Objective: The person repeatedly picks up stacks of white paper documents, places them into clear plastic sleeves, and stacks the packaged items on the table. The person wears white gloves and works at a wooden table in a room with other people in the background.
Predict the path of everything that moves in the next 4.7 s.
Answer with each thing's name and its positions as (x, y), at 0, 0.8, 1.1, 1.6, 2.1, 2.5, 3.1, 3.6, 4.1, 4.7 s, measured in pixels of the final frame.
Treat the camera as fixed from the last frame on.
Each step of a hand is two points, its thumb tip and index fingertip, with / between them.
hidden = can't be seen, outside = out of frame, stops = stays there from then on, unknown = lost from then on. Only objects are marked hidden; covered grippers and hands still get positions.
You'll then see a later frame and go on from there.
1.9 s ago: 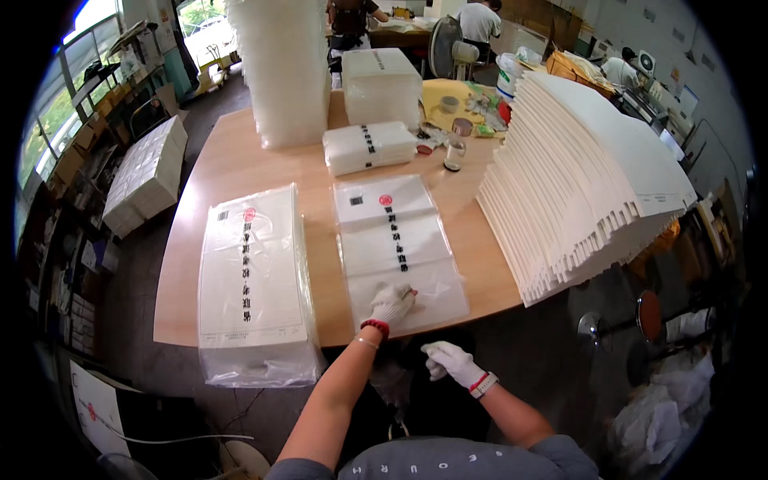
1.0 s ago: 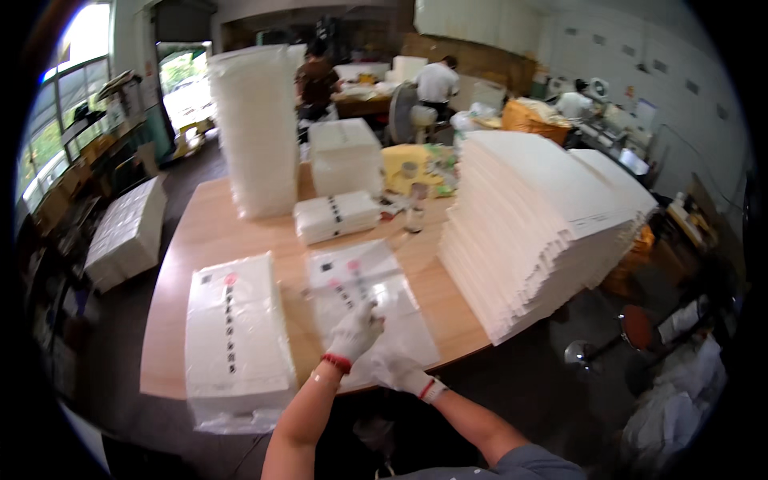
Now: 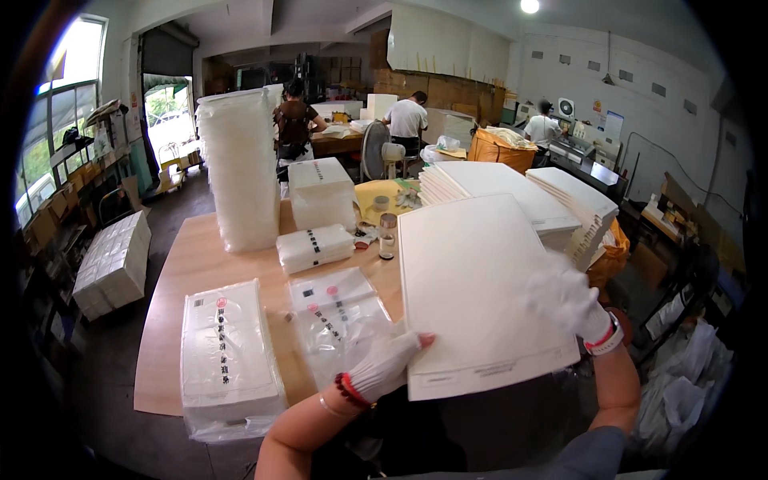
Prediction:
clear printed plastic sleeve: (342, 334) (341, 339) (339, 340) (339, 340) (344, 335) (353, 373) (356, 399) (240, 342) (221, 352) (221, 352)
white paper document stack: (480, 294) (456, 330) (412, 395) (392, 372) (365, 387) (369, 418) (357, 398) (240, 333) (221, 348) (221, 348)
left hand: (432, 336)/(439, 322) (386, 371)/(391, 367) (345, 341)/(351, 335) (350, 332)/(353, 322) (358, 378)/(361, 363) (324, 440)/(320, 435) (333, 475)/(336, 472) (204, 420)/(211, 417) (321, 445)/(322, 441) (356, 357)/(354, 358)
right hand: (529, 300)/(528, 283) (453, 385)/(458, 368) (454, 416)/(454, 405) (422, 399)/(425, 393) (396, 357)/(402, 345) (416, 418)/(420, 390) (450, 456)/(443, 444) (312, 393)/(301, 389) (354, 432)/(348, 431) (367, 359)/(359, 359)

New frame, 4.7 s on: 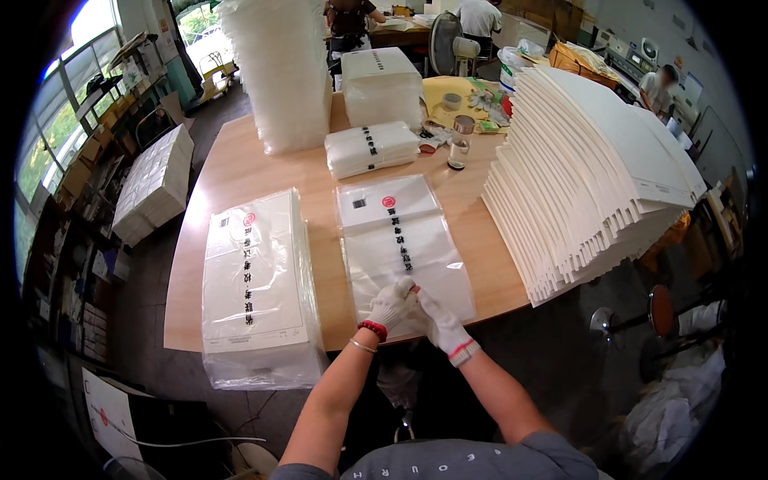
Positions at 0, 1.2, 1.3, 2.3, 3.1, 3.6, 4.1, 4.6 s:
clear printed plastic sleeve: (402, 252) (402, 281) (402, 281) (402, 281) (396, 264) (404, 278) (397, 319) (419, 375)
white paper document stack: (618, 130) (605, 117) (605, 115) (541, 285) (426, 320) (415, 344) (409, 364) (420, 372)
left hand: (411, 292)/(408, 293) (430, 312)/(424, 288) (435, 314)/(430, 291) (490, 386)/(492, 350) (446, 320)/(445, 298) (368, 328)/(358, 319) (367, 383)/(357, 376) (385, 447)/(391, 432)
right hand: (425, 300)/(415, 296) (637, 184)/(645, 139) (640, 178)/(647, 135) (504, 365)/(518, 337) (462, 317)/(479, 298) (463, 315)/(475, 291) (462, 353)/(468, 324) (475, 429)/(485, 406)

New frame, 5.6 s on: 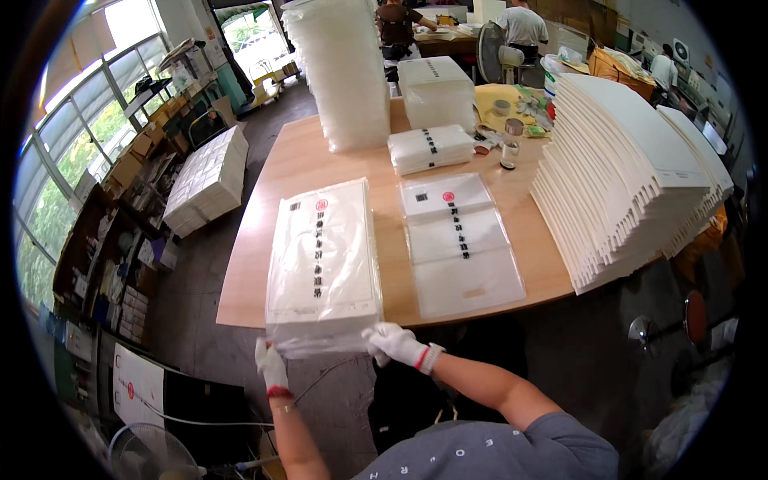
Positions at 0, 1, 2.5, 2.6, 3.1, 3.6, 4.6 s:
white paper document stack: (634, 126) (634, 126) (634, 126) (634, 126) (634, 126) (634, 126) (608, 239)
left hand: (269, 342)/(272, 338) (263, 286)/(278, 292) (476, 282)/(473, 281) (476, 279)/(473, 279) (476, 234)/(481, 231) (481, 257)/(473, 231) (551, 319)/(552, 284)
right hand: (369, 336)/(370, 342) (372, 266)/(379, 265) (492, 335)/(483, 333) (490, 300)/(481, 300) (470, 272)/(478, 261) (591, 266)/(591, 258) (674, 295)/(663, 282)

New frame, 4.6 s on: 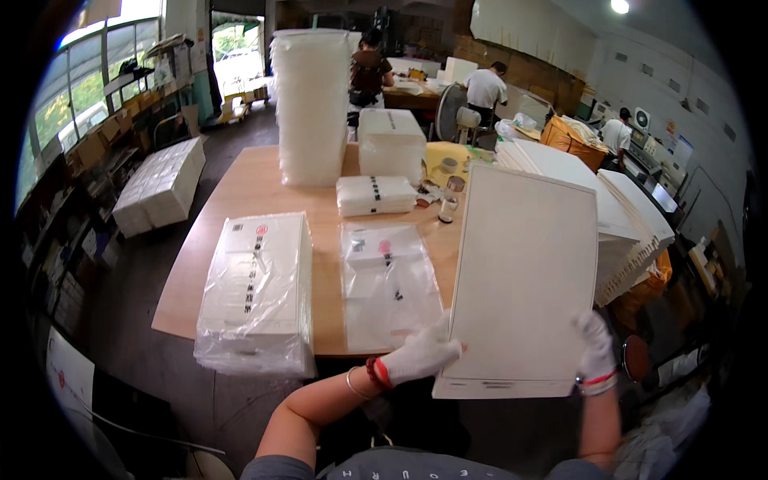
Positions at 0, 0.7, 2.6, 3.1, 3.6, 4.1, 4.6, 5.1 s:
clear printed plastic sleeve: (389, 290) (380, 284) (286, 287) (243, 279) stops
white paper document stack: (521, 282) (421, 332) (287, 278) (244, 274) stops
left hand: (459, 347)/(461, 318) (406, 299)/(403, 282) (230, 373)/(243, 378) (301, 398)/(303, 395) (397, 319)/(393, 316) (396, 315)/(399, 315) (391, 331)/(387, 327) (389, 297)/(390, 297)
right hand: (587, 323)/(576, 313) (447, 375)/(452, 363) (348, 341)/(338, 339) (350, 383)/(345, 383) (380, 371)/(368, 373) (368, 351)/(363, 345) (408, 376)/(404, 371) (403, 309)/(396, 311)

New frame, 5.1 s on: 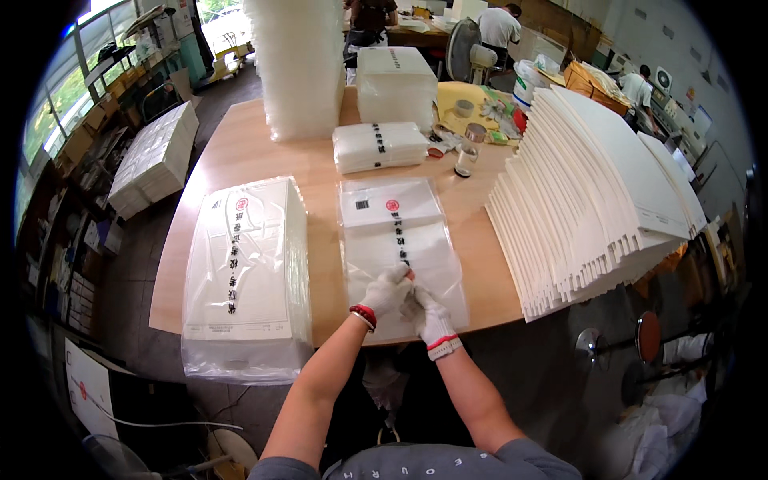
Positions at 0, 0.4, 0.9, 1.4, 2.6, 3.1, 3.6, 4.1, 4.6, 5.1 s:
clear printed plastic sleeve: (401, 254) (395, 260) (399, 271) (399, 271) (385, 280) (398, 270) (402, 370) (392, 371) (232, 268) (235, 267)
white paper document stack: (622, 156) (622, 156) (622, 156) (603, 134) (458, 360) (410, 347) (403, 366) (393, 360) (234, 254) (235, 262)
left hand: (406, 278)/(407, 277) (407, 267)/(412, 255) (406, 281)/(396, 250) (533, 334)/(539, 312) (445, 323)/(450, 305) (361, 329)/(357, 314) (359, 450)/(360, 437) (380, 435)/(382, 434) (189, 342)/(193, 341) (374, 376)/(375, 370)
right hand: (422, 292)/(415, 292) (404, 298)/(414, 288) (576, 294)/(582, 279) (655, 198)/(655, 194) (462, 360)/(464, 350) (459, 323)/(466, 299) (451, 444)/(465, 411) (494, 407)/(485, 400) (302, 352)/(294, 351) (401, 380)/(395, 375)

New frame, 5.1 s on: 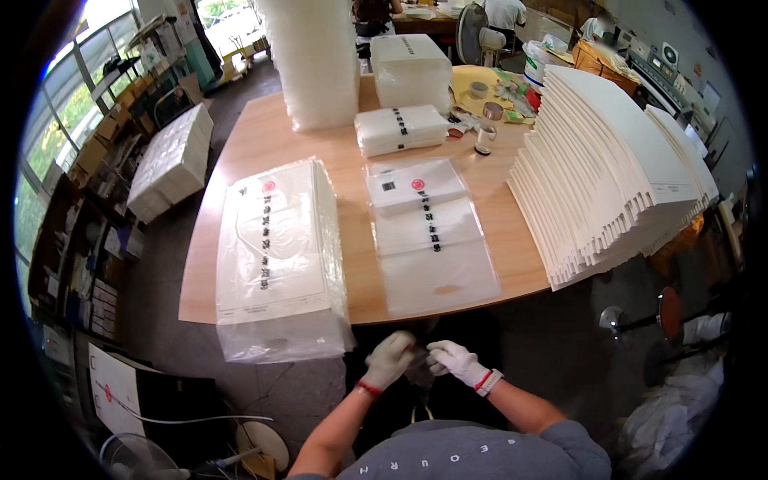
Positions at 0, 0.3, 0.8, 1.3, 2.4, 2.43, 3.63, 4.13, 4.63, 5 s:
clear printed plastic sleeve: (432, 234) (431, 230) (434, 228) (441, 243) (444, 270) (444, 270) (437, 252) (432, 267) (431, 348) (426, 355)
white paper document stack: (630, 130) (630, 130) (630, 130) (630, 130) (597, 257) (593, 258) (452, 313) (437, 337) (430, 344) (423, 336)
left hand: (409, 349)/(410, 342) (445, 280)/(438, 280) (410, 225)/(414, 226) (448, 242)/(444, 221) (554, 321)/(558, 291) (545, 326)/(551, 292) (477, 309)/(482, 291) (385, 316)/(382, 313) (390, 433)/(394, 417) (390, 418)/(393, 419)
right hand: (435, 352)/(429, 348) (469, 342)/(463, 338) (467, 283)/(476, 274) (433, 291)/(436, 274) (671, 283)/(665, 280) (667, 288)/(659, 287) (487, 306)/(510, 290) (486, 321)/(494, 288) (477, 428)/(476, 402) (516, 401)/(510, 384)

